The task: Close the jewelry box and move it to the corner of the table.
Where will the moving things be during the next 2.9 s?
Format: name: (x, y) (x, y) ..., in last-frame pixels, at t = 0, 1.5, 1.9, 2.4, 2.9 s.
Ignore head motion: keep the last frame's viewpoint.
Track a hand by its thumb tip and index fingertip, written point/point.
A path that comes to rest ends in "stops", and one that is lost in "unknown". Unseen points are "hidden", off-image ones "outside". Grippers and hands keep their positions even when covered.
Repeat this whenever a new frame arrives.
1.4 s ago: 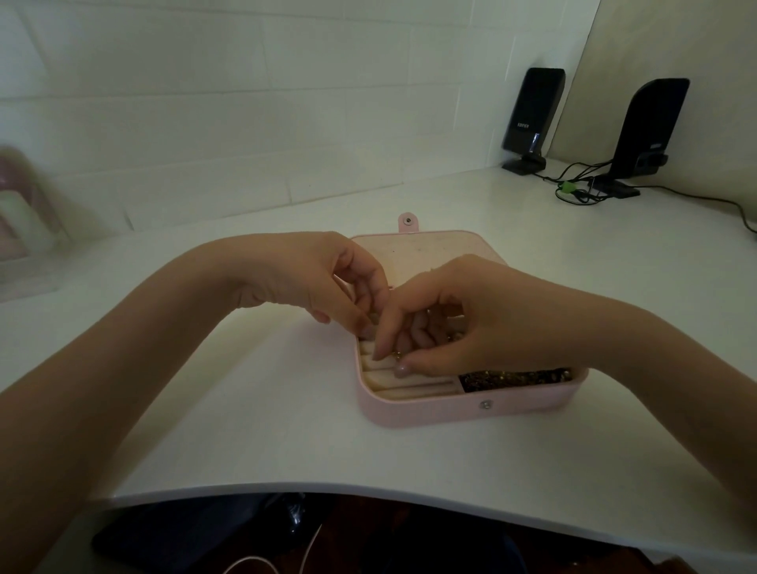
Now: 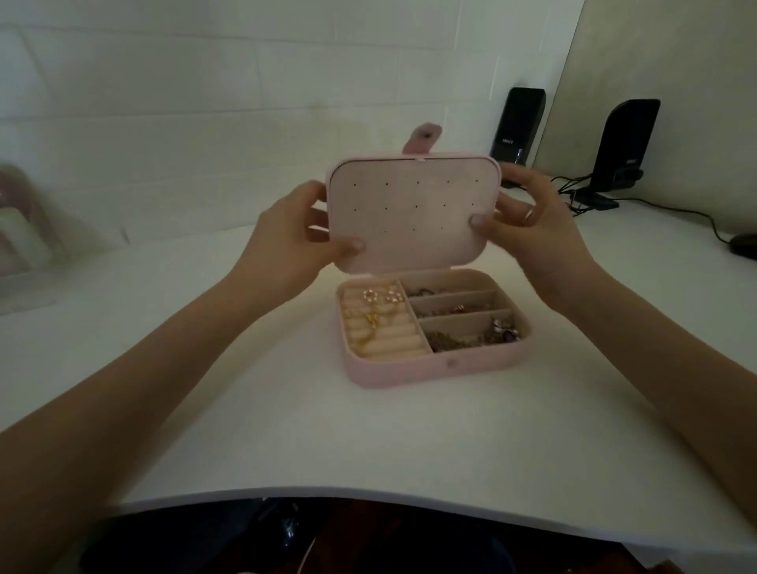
pink jewelry box: (426, 302) (399, 265) (401, 263) (275, 250) (121, 238)
left hand: (359, 243)/(344, 207) (382, 299)/(345, 215) (373, 300)/(336, 215) (249, 278)/(252, 220) (95, 275)/(106, 261)
right hand: (472, 224)/(490, 177) (408, 300)/(392, 238) (430, 272)/(453, 201) (304, 267)/(305, 222) (179, 257)/(175, 212)

